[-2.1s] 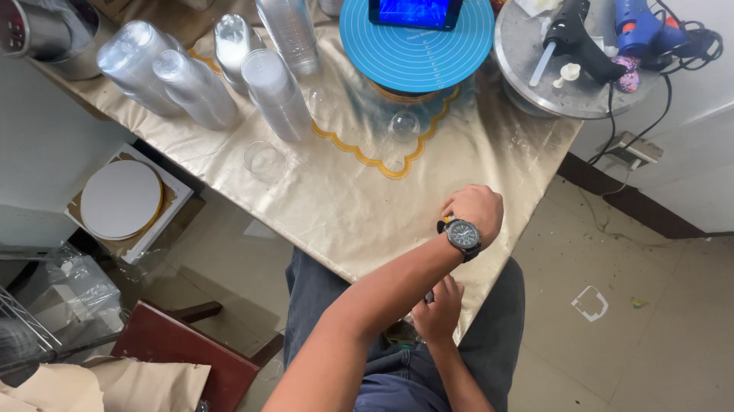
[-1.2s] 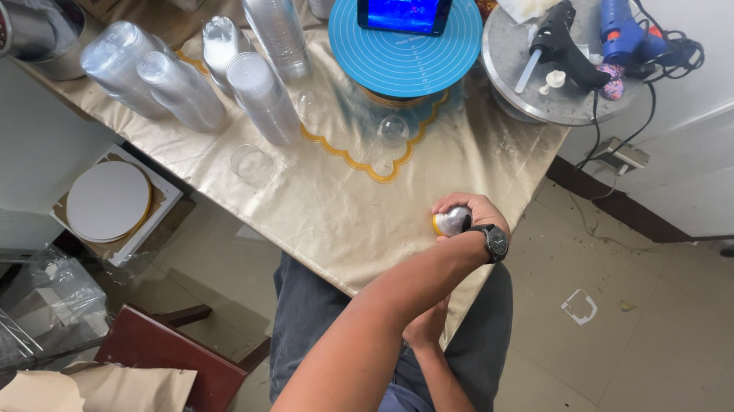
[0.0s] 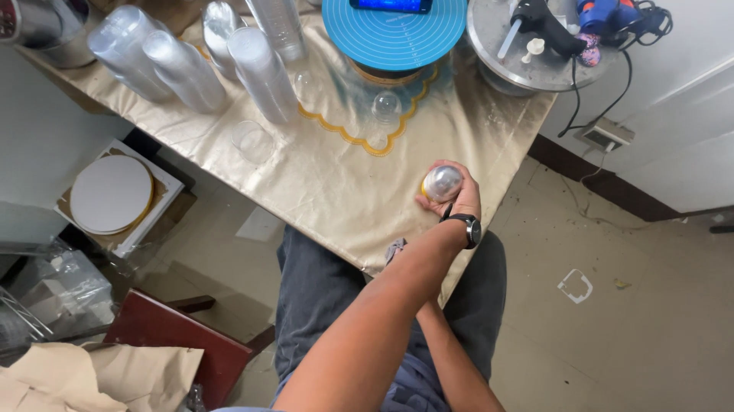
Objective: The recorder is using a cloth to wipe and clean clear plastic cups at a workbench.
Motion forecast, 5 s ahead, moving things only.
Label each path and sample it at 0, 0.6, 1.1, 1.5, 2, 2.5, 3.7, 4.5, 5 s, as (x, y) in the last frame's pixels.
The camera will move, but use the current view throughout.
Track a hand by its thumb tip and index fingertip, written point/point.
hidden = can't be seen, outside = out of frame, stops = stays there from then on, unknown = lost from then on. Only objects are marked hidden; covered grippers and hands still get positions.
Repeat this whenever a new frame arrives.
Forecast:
stack of clear cups with yellow rim: (440, 184) (446, 196) (412, 184) (415, 181) (393, 189) (382, 189) (379, 195) (364, 202) (375, 208)
grey cloth: (396, 250) (401, 259) (403, 286) (406, 285) (408, 283) (409, 283) (412, 290) stops
left hand: (414, 191)/(429, 173) (416, 206)/(435, 185) (442, 202)/(450, 188) (429, 198)/(420, 166) (403, 213)/(394, 185) (401, 217)/(376, 163) (395, 227)/(372, 179) (384, 231)/(350, 191) (392, 238)/(373, 186)
right hand: (404, 296)/(429, 271) (398, 283)/(420, 256) (408, 275)/(414, 275) (410, 273)/(416, 273) (410, 272)/(416, 273) (411, 271)/(417, 272) (413, 280)/(420, 279) (414, 285)/(420, 283) (419, 287)/(425, 282)

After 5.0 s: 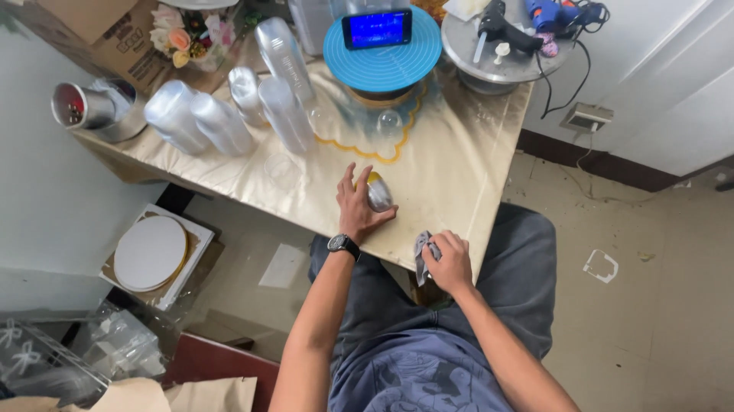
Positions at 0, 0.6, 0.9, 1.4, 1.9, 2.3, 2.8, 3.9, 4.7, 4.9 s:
stack of clear cups with yellow rim: (377, 192) (414, 157) (449, 156) (451, 155) (445, 160) stops
clear plastic cup: (390, 125) (390, 125) (390, 125) (390, 125) (390, 125) (383, 121) (358, 180) (369, 186) (370, 179) (368, 178)
left hand: (395, 210)/(370, 167) (423, 148)/(420, 144) (462, 151)/(454, 140) (460, 142)/(457, 138) (405, 117)/(377, 97) (398, 121)/(377, 110) (354, 158)/(360, 175) (373, 177)/(366, 184) (373, 171)/(362, 160) (371, 171)/(362, 162)

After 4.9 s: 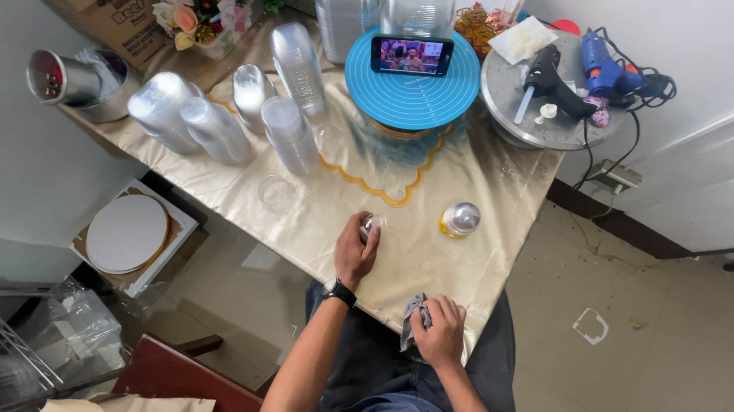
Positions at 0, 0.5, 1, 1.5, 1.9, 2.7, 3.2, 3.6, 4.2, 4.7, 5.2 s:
grey cloth: (413, 318) (482, 310) (426, 334) (421, 368) (421, 361) (438, 334) (424, 347) (446, 334) (426, 331) stops
clear plastic cup: (372, 227) (397, 274) (423, 321) (427, 335) (425, 335) (438, 333) (439, 349) (491, 282) (474, 231) (470, 230) hidden
left hand: (378, 228)/(369, 213) (397, 267)/(402, 263) (431, 313)/(434, 308) (430, 324)/(437, 324) (432, 327)/(437, 317) (444, 353)/(458, 323) (466, 349)/(462, 340) (513, 285)/(511, 277) (485, 230)/(483, 228) (488, 249)/(479, 209) (291, 175)/(266, 167)
right hand: (415, 311)/(423, 308) (481, 310)/(487, 302) (413, 365)/(418, 336) outside/(416, 375) (410, 408)/(408, 361) (453, 342)/(438, 320) (446, 354)/(426, 344) (465, 322)/(450, 316) (432, 328)/(439, 328) stops

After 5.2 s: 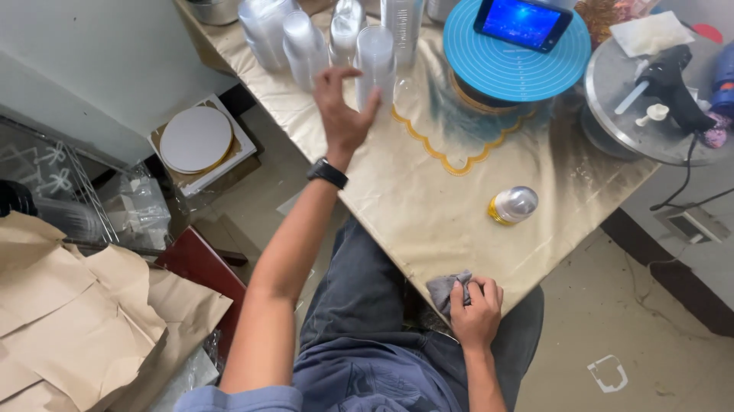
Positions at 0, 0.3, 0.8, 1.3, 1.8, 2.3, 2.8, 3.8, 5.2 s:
clear plastic cup: (404, 89) (404, 89) (404, 89) (408, 85) (412, 81) (423, 87) (434, 93) (435, 219) hidden
left hand: (376, 92)/(357, 76) (418, 91)/(416, 80) (434, 120)/(423, 108) (437, 117)/(438, 81) (429, 98)/(432, 82) (425, 75)/(431, 76) (430, 101)/(431, 100) (442, 222)/(433, 221) unknown
right hand: (457, 284)/(464, 285) (458, 286)/(465, 287) (459, 287)/(465, 289) (461, 285)/(466, 290) (462, 284)/(468, 289) (465, 279)/(471, 284) (465, 277)/(470, 283) (465, 284)/(471, 289) (439, 274)/(449, 285)

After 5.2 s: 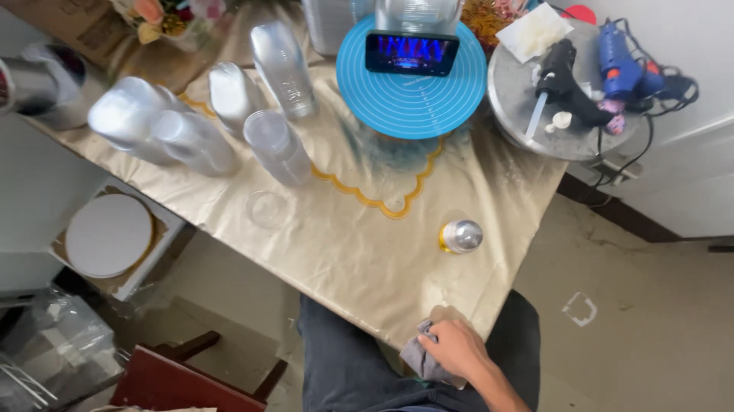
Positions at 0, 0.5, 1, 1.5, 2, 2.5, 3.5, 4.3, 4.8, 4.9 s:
grey cloth: (424, 355) (420, 349) (434, 385) (438, 384) (471, 384) (478, 349) (483, 351) (464, 371) (462, 364) (461, 355)
clear plastic cup: hidden hidden outside (340, 406) (361, 376) (391, 339) (453, 384) (439, 361) (429, 351) (440, 352)
right hand: (422, 335)/(434, 342) (421, 336)/(437, 346) (434, 368)/(437, 378) (457, 404)/(460, 401) (491, 403)/(485, 387) (481, 352)/(478, 342) outside/(446, 375) (445, 406)/(452, 387) (458, 370)/(467, 356) (461, 368)/(467, 354)

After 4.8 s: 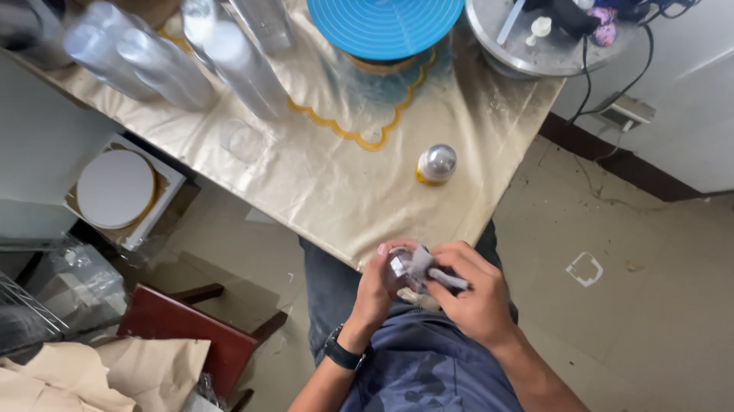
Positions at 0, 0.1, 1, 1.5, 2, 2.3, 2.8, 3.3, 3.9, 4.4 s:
grey cloth: (429, 270) (428, 262) (406, 251) (424, 261) (422, 248) (422, 248) (424, 249) (423, 252) (422, 253) (419, 244)
clear plastic cup: (403, 265) (413, 265) (404, 249) (425, 203) (440, 161) (443, 160) (446, 162) (450, 159) (446, 153) (446, 153)
left hand: (382, 240)/(409, 240) (392, 243)/(418, 244) (418, 250)/(411, 229) (446, 198)/(439, 178) (459, 164)/(452, 145) (464, 163)/(455, 143) (471, 174)/(450, 143) (472, 182)/(446, 140) (472, 186)/(438, 126) (460, 172)/(422, 121)
right hand: (426, 277)/(434, 262) (430, 275)/(434, 260) (420, 259)/(400, 248) (422, 244)/(420, 250) (410, 242)/(426, 249) (414, 245)/(428, 249) (414, 252)/(429, 253) (416, 254)/(429, 255) (416, 255)/(429, 256) (417, 247)/(425, 245)

